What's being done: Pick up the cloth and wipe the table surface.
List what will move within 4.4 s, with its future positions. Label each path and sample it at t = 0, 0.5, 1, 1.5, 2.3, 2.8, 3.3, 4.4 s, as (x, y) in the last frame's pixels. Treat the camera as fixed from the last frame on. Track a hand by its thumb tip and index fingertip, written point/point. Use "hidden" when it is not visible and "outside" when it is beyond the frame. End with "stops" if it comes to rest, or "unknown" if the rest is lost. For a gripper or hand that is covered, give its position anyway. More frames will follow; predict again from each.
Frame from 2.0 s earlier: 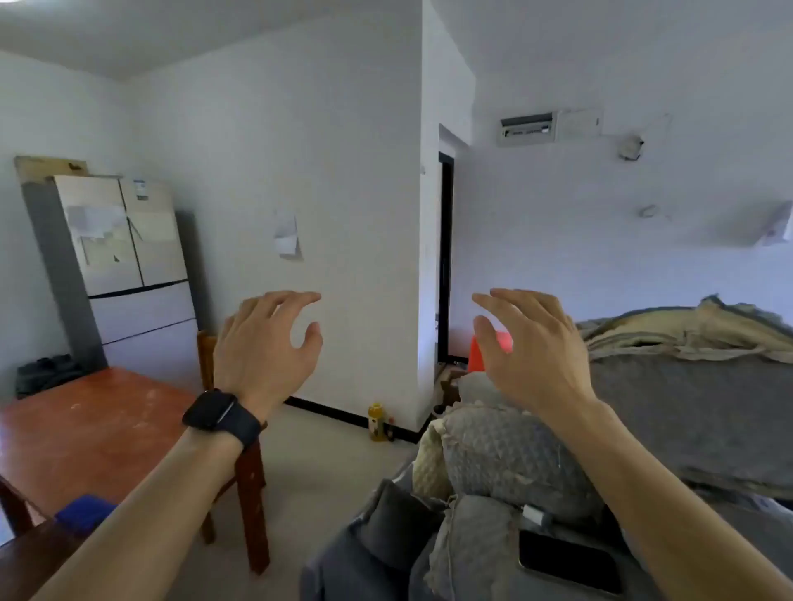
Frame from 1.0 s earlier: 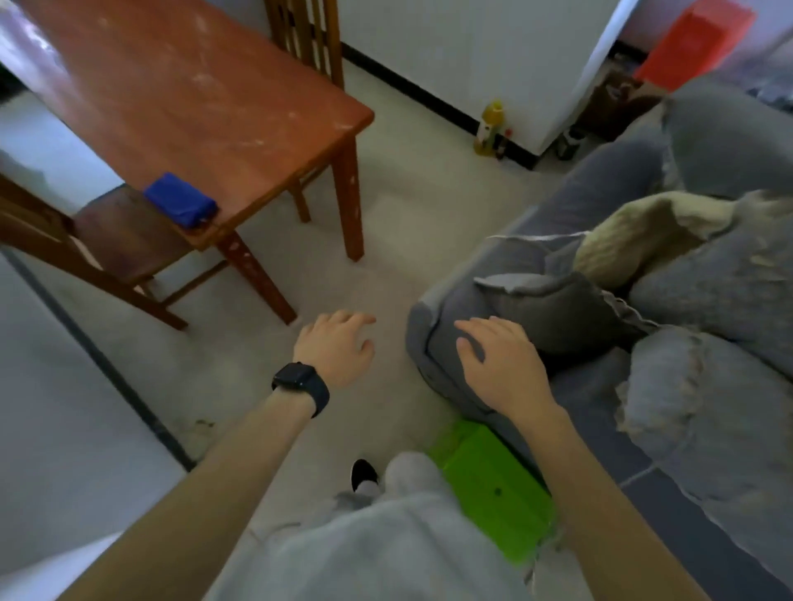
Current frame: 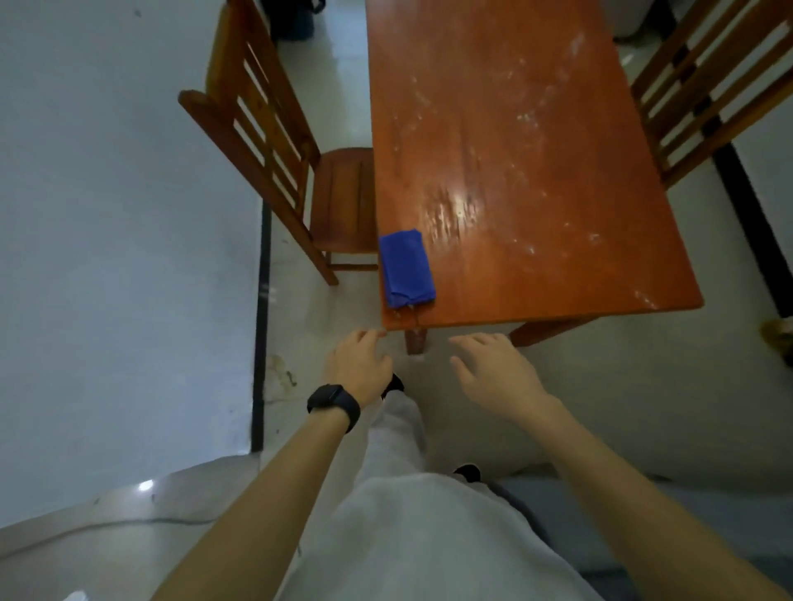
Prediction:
blue cloth: (406, 268) (403, 259) (501, 257) (394, 276) (534, 258) (505, 258) (394, 287) (445, 248)
left hand: (389, 351)/(385, 331) (398, 286)/(394, 253) (393, 303)/(385, 271) (364, 310)/(381, 271) (405, 277)/(403, 249) (385, 284)/(370, 254) (363, 299)/(351, 270) (421, 272)/(405, 244)
right hand: (455, 357)/(451, 337) (412, 279)/(404, 235) (512, 269)/(503, 236) (420, 289)/(399, 255) (531, 282)/(545, 239) (510, 281)/(509, 240) (416, 293)/(385, 267) (463, 271)/(447, 233)

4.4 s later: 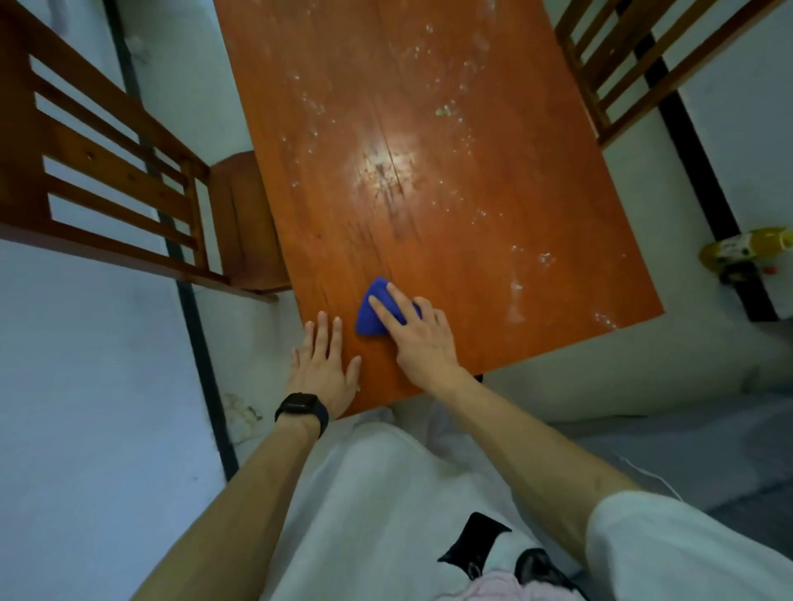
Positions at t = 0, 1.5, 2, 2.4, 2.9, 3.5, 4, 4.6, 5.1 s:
blue cloth: (382, 310) (676, 255) (438, 326) (575, 250) (558, 235) (588, 228) (528, 247) (345, 288) (442, 222)
left hand: (359, 353)/(333, 317) (496, 357)/(456, 300) (412, 363)/(383, 325) (437, 340)/(407, 303) (444, 320)/(418, 288) (509, 294)/(465, 263) (495, 294)/(461, 263) (375, 342)/(325, 319) (380, 340)/(323, 319)
right hand: (407, 339)/(380, 298) (674, 285)/(692, 244) (468, 356)/(437, 319) (586, 282)/(583, 235) (574, 266)/(566, 226) (614, 253)/(590, 220) (555, 271)/(522, 240) (377, 305)/(335, 280) (451, 243)/(438, 209)

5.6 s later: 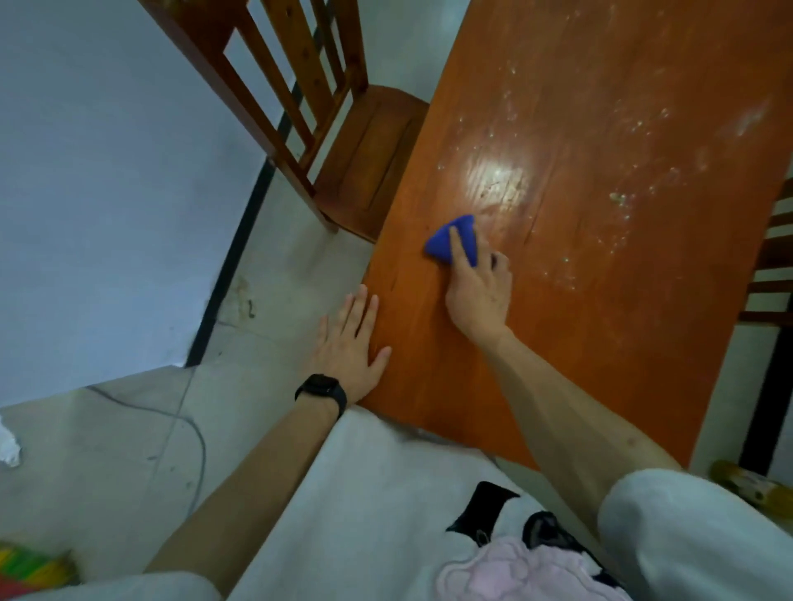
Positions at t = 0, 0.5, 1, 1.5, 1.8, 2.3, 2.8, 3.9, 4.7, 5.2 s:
blue cloth: (452, 243) (444, 278) (552, 299) (740, 369) (643, 345) (621, 328) (721, 308) (697, 288) (685, 290) (658, 257)
left hand: (390, 344)/(369, 293) (415, 325)/(396, 279) (500, 330)/(494, 283) (528, 334)/(494, 287) (542, 339)/(500, 295) (545, 343)/(501, 291) (543, 348)/(501, 290) (521, 349)/(498, 287) (478, 324)/(470, 267) (481, 323)/(475, 268)
right hand: (459, 277)/(456, 229) (456, 316)/(450, 266) (550, 334)/(565, 289) (718, 383)/(757, 363) (636, 383)/(654, 334) (624, 359)/(629, 313) (712, 328)/(739, 295) (684, 314)/(717, 279) (666, 316)/(699, 284) (648, 296)/(677, 249)

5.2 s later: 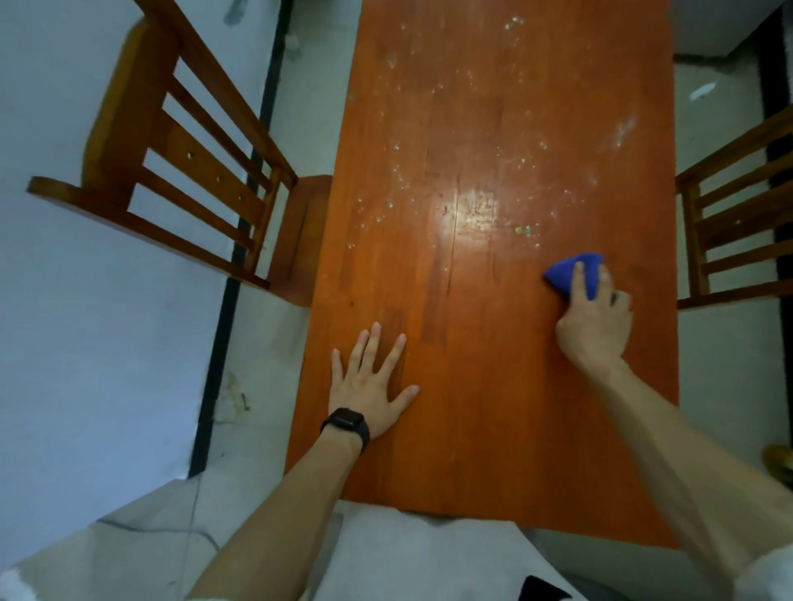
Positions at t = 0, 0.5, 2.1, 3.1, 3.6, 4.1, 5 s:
blue cloth: (572, 276) (462, 257) (715, 286) (522, 166) (523, 147) (717, 266) (386, 291)
left hand: (417, 384)/(398, 332) (423, 365)/(402, 324) (507, 261)/(486, 227) (508, 259)/(488, 226) (506, 261)/(486, 228) (508, 261)/(488, 228) (307, 350)/(293, 346)
right hand: (576, 316)/(587, 266) (486, 288)/(466, 242) (693, 301)/(725, 278) (540, 199)/(525, 157) (534, 179)/(529, 138) (695, 281)/(731, 260) (409, 305)/(390, 266)

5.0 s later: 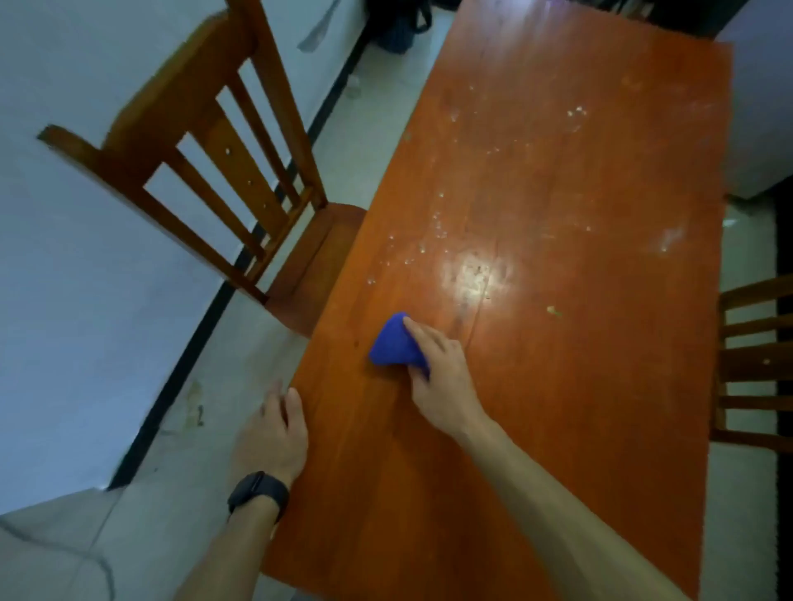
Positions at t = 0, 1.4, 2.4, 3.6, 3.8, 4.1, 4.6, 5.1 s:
blue cloth: (398, 344) (314, 334) (356, 370) (467, 533) (325, 596) (275, 588) outside (219, 580)
left hand: (293, 389)/(276, 379) (271, 387)/(274, 378) (271, 389)/(273, 380) (244, 486)/(261, 472) (241, 497)/(260, 483) (251, 506)/(257, 455) (170, 516)/(234, 489) (184, 556)/(232, 492)
right hand: (419, 367)/(410, 319) (341, 344)/(316, 311) (381, 370)/(358, 338) (482, 568)/(491, 506) outside/(342, 566) outside/(306, 558) outside outside/(230, 554)

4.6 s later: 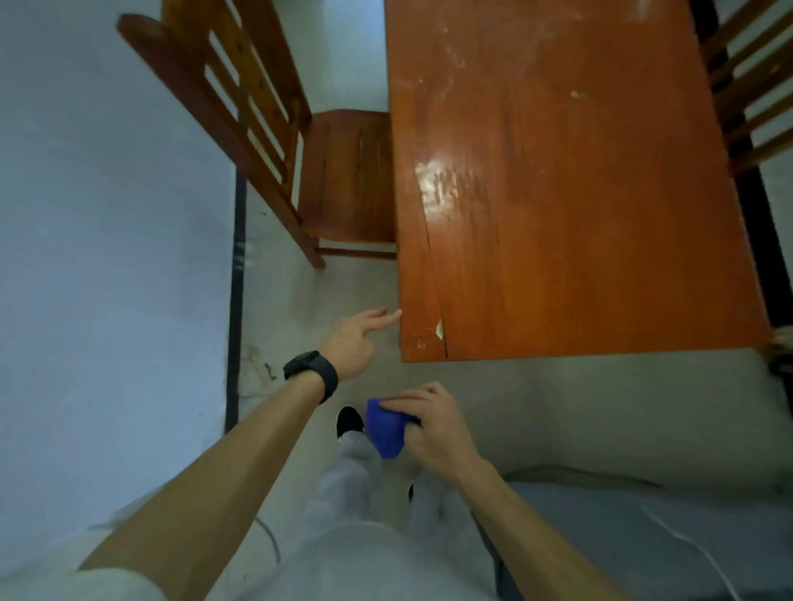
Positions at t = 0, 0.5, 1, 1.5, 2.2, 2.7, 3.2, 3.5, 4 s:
blue cloth: (388, 425) (423, 368) (697, 407) outside outside outside outside outside outside
left hand: (362, 345)/(399, 310) (385, 369)/(397, 315) (586, 353)/(604, 320) outside outside outside outside outside outside
right hand: (413, 426)/(381, 404) (446, 382)/(420, 353) (725, 433)/(698, 382) outside outside outside outside outside outside

